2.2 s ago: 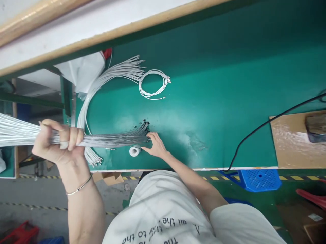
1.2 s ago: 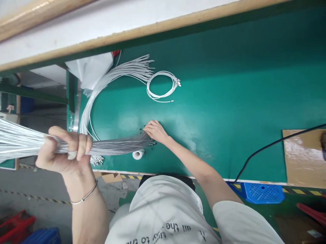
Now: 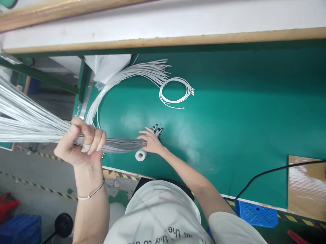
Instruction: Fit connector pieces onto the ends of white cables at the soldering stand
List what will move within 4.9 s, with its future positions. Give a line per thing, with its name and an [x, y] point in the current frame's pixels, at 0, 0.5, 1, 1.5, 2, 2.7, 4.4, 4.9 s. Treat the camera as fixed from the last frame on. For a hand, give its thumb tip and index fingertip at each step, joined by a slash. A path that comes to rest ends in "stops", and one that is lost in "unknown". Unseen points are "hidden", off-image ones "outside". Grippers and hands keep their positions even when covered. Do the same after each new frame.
bundle of white cables with black connectors: [108, 145] [111, 117] [123, 133] [106, 143] [104, 148] [120, 145] [133, 226] outside
left hand: [80, 123]/[91, 133] [85, 75]/[89, 98] [99, 95]/[96, 122] [50, 109]/[57, 145] [55, 125]/[64, 146] [97, 131]/[101, 140] [115, 239]/[123, 215] outside
right hand: [140, 148]/[136, 142] [136, 149]/[143, 155] [144, 143]/[149, 145] [152, 144]/[152, 145] [149, 149]/[154, 151] [152, 149]/[156, 148] outside/[132, 228] outside

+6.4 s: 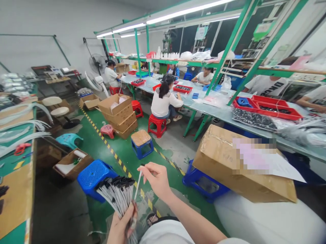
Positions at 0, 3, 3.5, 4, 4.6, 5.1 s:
bundle of white cables with black connectors: [121, 201] [174, 95] [171, 90] [168, 94] [162, 102] [161, 106]
left hand: [134, 204]/[135, 206] [178, 94]/[176, 99] [174, 94]/[173, 101] [172, 95]/[171, 102] [168, 100]/[168, 108] [167, 104]/[167, 111]
right hand: [139, 170]/[137, 180] [171, 106]/[171, 108] [175, 83]/[174, 84] [169, 87]/[169, 88] [164, 103]/[164, 103] [162, 103]/[162, 102]

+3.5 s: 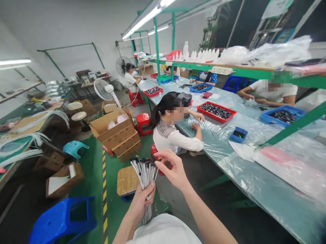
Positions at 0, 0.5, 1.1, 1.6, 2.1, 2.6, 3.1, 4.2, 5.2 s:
bundle of white cables with black connectors: [146, 177] [124, 198] [96, 228] [86, 243] [97, 228] [106, 226] outside hidden hidden
left hand: [154, 184]/[152, 193] [134, 204]/[134, 213] [105, 241]/outside outside [106, 238]/[114, 243] outside outside unknown
right hand: [157, 164]/[155, 161] [130, 182]/[131, 181] [100, 236]/[96, 238] [94, 230]/[90, 234] [100, 213]/[103, 199] [90, 221]/[91, 195] [50, 235]/[54, 205] unknown

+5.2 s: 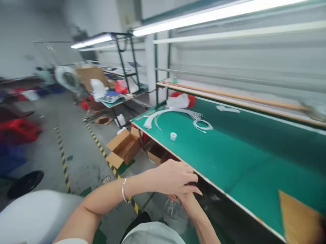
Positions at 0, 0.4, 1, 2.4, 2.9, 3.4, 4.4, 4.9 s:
bundle of white cables with black connectors: hidden hidden [126, 136] [138, 148] [144, 149] [148, 146] [157, 144] [156, 148]
left hand: [200, 200]/[190, 189] [150, 161]/[155, 142] [139, 139]/[136, 148] [143, 146]/[150, 154] [148, 149]/[153, 160] [152, 147]/[157, 156] [164, 139]/[166, 147] unknown

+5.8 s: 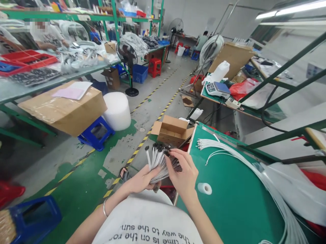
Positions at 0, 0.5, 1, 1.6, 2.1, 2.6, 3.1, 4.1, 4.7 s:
bundle of white cables with black connectors: [158, 163] [159, 164] [159, 166] [159, 167] [155, 171] [157, 168] [158, 170] [160, 166] [158, 166]
left hand: [164, 167]/[159, 183] [161, 167]/[157, 187] [160, 170]/[158, 190] [159, 172]/[157, 190] [156, 171]/[154, 190] [159, 173]/[157, 188] [158, 170]/[156, 187] [160, 173]/[156, 184] [162, 174]/[160, 179]
right hand: [168, 158]/[169, 155] [171, 159]/[171, 155] [167, 159]/[167, 155] [172, 159]/[172, 155] [162, 165]/[160, 160] [167, 162]/[165, 156] [166, 161]/[163, 158] [169, 158]/[165, 156] [168, 163]/[175, 143]

